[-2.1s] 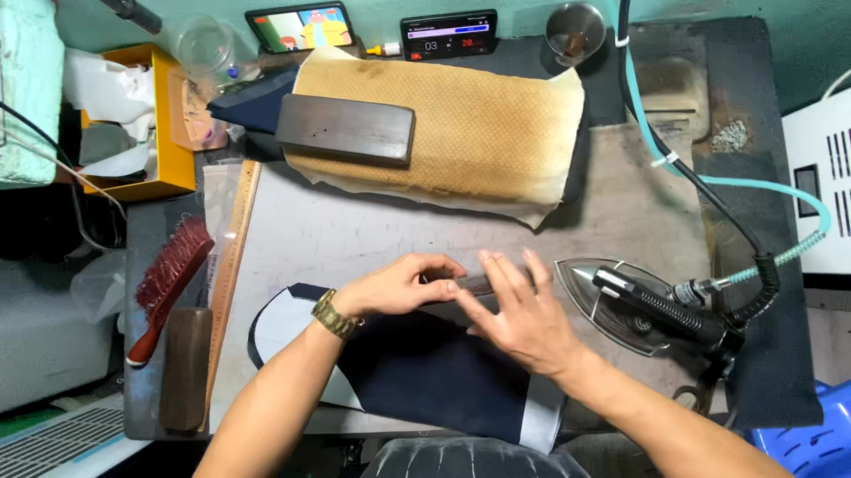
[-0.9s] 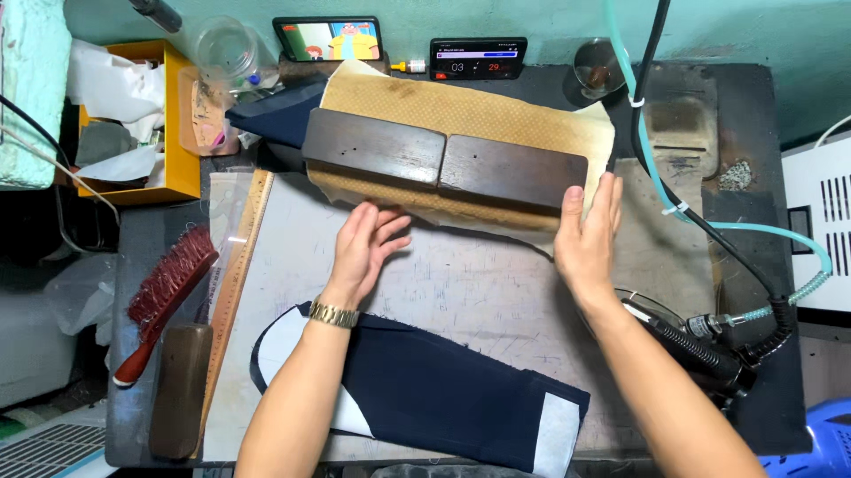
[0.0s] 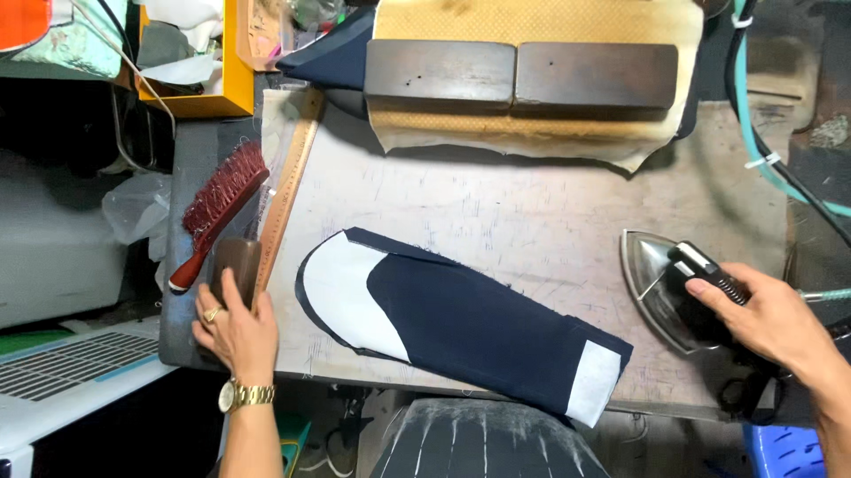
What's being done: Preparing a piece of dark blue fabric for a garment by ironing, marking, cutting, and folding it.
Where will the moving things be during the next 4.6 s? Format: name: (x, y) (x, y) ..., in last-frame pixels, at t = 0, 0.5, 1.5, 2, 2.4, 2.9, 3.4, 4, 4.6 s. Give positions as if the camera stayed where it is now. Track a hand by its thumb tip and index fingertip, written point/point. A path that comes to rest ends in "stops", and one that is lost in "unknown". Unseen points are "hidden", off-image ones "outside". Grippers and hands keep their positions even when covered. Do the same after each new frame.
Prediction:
dark blue fabric sleeve with white interfacing: (463, 323) (463, 323) (463, 323) (463, 323) (463, 323) (455, 313) (483, 302) (486, 279) (487, 278)
small brown wooden clapper: (235, 276) (378, 280) (364, 285) (507, 309) (439, 278) (277, 252) (279, 265) stops
black steam iron: (691, 299) (494, 320) (514, 284) (716, 277) (731, 283) stops
left hand: (264, 293)/(227, 271) (372, 303)/(372, 274) (360, 311)/(352, 283) (484, 325)/(490, 298) (425, 299)/(422, 269) (293, 269)/(272, 243) (354, 246)/(358, 233) (378, 294)/(392, 271) (380, 274)/(384, 251)
right hand: (693, 285)/(701, 282) (481, 328)/(518, 317) (482, 289)/(519, 282) (677, 280)/(686, 269) (543, 349)/(550, 329) (564, 329)/(575, 309) (626, 343)/(628, 322) (569, 336)/(573, 328) (557, 321)/(567, 306)

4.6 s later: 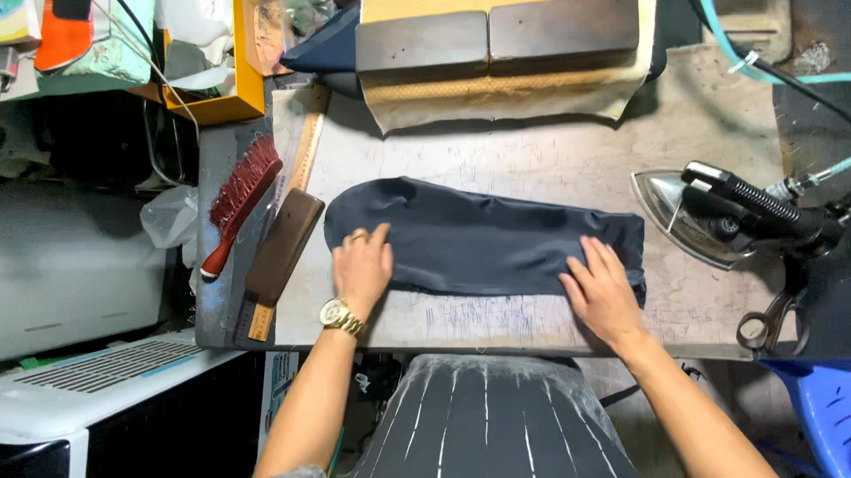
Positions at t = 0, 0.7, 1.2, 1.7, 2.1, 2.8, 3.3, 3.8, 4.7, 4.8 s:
dark blue fabric sleeve with white interfacing: (485, 243) (485, 243) (485, 245) (275, 249) (439, 249) (451, 262) (438, 227) (455, 271) (436, 251) (440, 254)
left hand: (387, 248)/(388, 225) (324, 274)/(317, 258) (382, 263)/(379, 278) (209, 233)/(194, 209) (528, 288)/(550, 250) (395, 251)/(395, 226) (323, 282)/(318, 279) (487, 242)/(486, 225) (451, 205)/(434, 211) (460, 230)/(440, 220)
right hand: (559, 274)/(566, 257) (600, 298)/(599, 288) (757, 255)/(772, 219) (755, 250)/(770, 212) (692, 258)/(691, 242) (541, 230)/(549, 207) (558, 280)/(542, 269) (490, 304)/(499, 287) (505, 290)/(512, 270) (509, 293)/(520, 285)

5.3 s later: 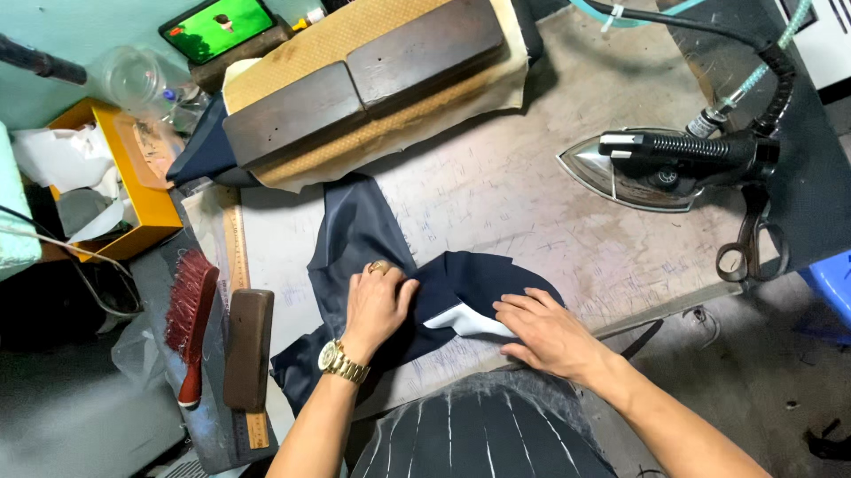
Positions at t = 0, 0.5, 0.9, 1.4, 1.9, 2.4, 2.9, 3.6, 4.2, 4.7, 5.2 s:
dark blue fabric sleeve with white interfacing: (419, 303) (421, 286) (399, 291) (410, 282) (408, 293) (399, 293) (412, 299) (408, 302) (389, 307) (393, 302) (393, 302)
left hand: (418, 283)/(402, 285) (413, 273)/(393, 270) (313, 264)/(311, 252) (393, 251)/(380, 258) (385, 277)/(378, 298) (381, 275)/(373, 285) (398, 274)/(402, 268) (402, 250)/(391, 259) (323, 278)/(323, 275) (215, 298)/(217, 299) (238, 258)/(233, 264)
right hand: (500, 348)/(496, 317) (535, 324)/(516, 297) (515, 333)/(503, 299) (449, 323)/(451, 289) (449, 341)/(437, 307) (481, 330)/(464, 314) (487, 335)/(479, 313) (466, 339)/(450, 293) (509, 303)/(502, 270) (481, 305)/(483, 274) (548, 328)/(555, 310)

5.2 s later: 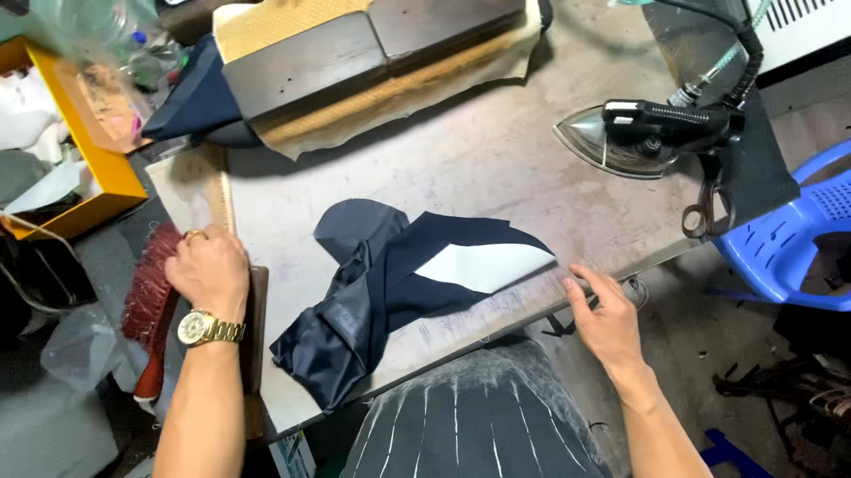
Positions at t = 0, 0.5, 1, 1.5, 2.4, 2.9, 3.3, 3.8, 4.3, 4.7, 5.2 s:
pink tailor's chalk: hidden hidden hidden hidden (242, 186) (592, 235) (560, 249) stops
clear French curve ruler: (206, 212) (473, 229) (472, 216) (472, 216) (472, 216) (472, 216) (453, 218) stops
left hand: (223, 234)/(217, 241) (472, 236)/(475, 233) (235, 203)/(247, 207) (130, 114)/(140, 121) (237, 195)/(217, 180) (509, 239)/(494, 220) (508, 231)/(479, 217) (506, 236)/(473, 217) stops
right hand: (564, 283)/(569, 267) (561, 265)/(563, 258) (601, 224)/(596, 216) (581, 228)/(578, 227) (519, 270)/(515, 254) (588, 236)/(581, 243) (553, 253)/(547, 249) stops

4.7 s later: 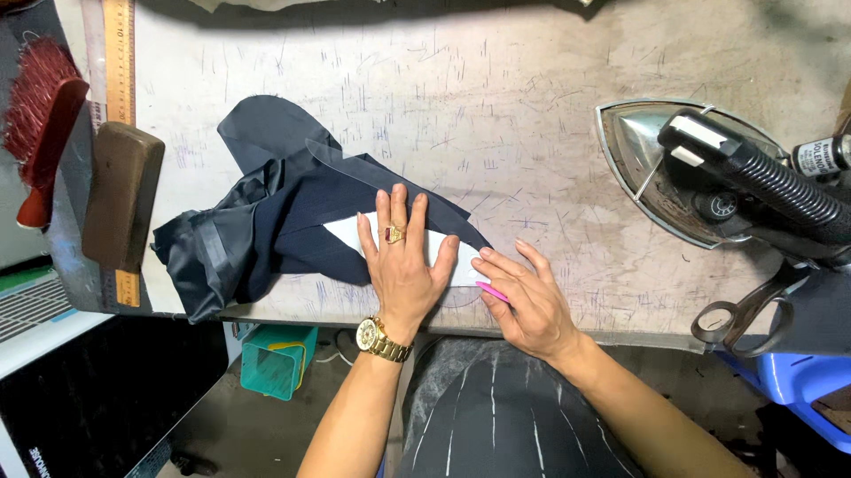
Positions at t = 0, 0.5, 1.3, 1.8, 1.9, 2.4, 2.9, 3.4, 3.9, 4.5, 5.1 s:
pink tailor's chalk: (492, 291) (497, 291) (497, 296) (509, 293) (507, 292) (505, 289) (529, 270) (489, 186) (418, 183) (418, 181) (492, 236)
clear French curve ruler: (386, 186) (391, 184) (385, 188) (405, 196) (407, 196) (405, 195) (403, 193) (400, 192) (392, 192) (389, 192) (400, 196)
left hand: (455, 235)/(422, 196) (457, 236)/(424, 197) (452, 240)/(426, 207) (469, 249)/(438, 209) stops
right hand: (478, 291)/(480, 285) (484, 290)/(485, 286) (483, 294)/(484, 288) (494, 290)/(496, 286) (493, 290)/(495, 286) (490, 285)/(490, 281) (517, 268)/(507, 266) (487, 190)/(481, 188) (428, 187)/(421, 178) (426, 186)/(423, 181) (494, 243)/(495, 239)

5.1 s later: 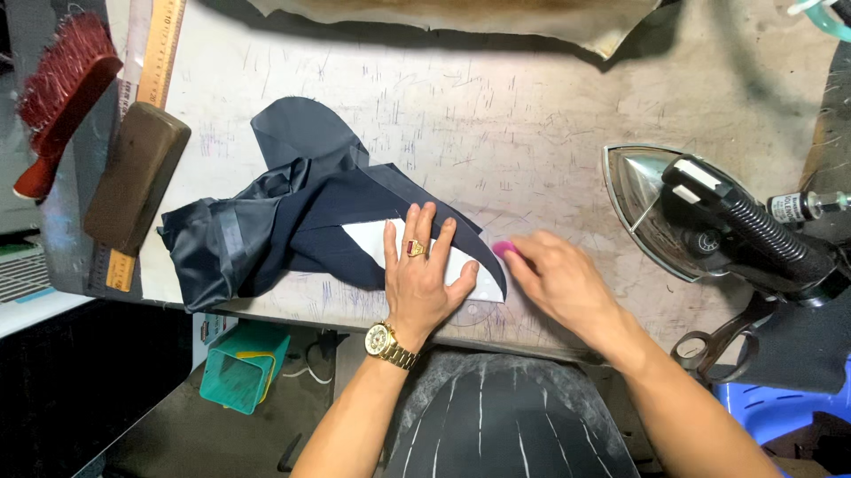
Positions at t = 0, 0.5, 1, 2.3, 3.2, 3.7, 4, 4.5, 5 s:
large tailor's scissors: (721, 341) (740, 328) (749, 322) (595, 312) (585, 321) (564, 314) (560, 310) stops
pink tailor's chalk: (504, 248) (604, 320) stops
clear French curve ruler: (423, 202) (425, 97) (434, 119) stops
left hand: (474, 260)/(453, 220) (393, 119)/(391, 89) (516, 322)/(506, 298) (512, 291)/(479, 275) (487, 270)/(478, 273) (483, 276)/(477, 274) stops
right hand: (505, 256)/(504, 252) (677, 329)/(700, 318) (731, 344)/(768, 324) (618, 368)/(597, 334) (608, 381)/(587, 353) (591, 378)/(574, 344) (579, 375)/(573, 347) (573, 375)/(572, 344) (580, 381)/(575, 349)

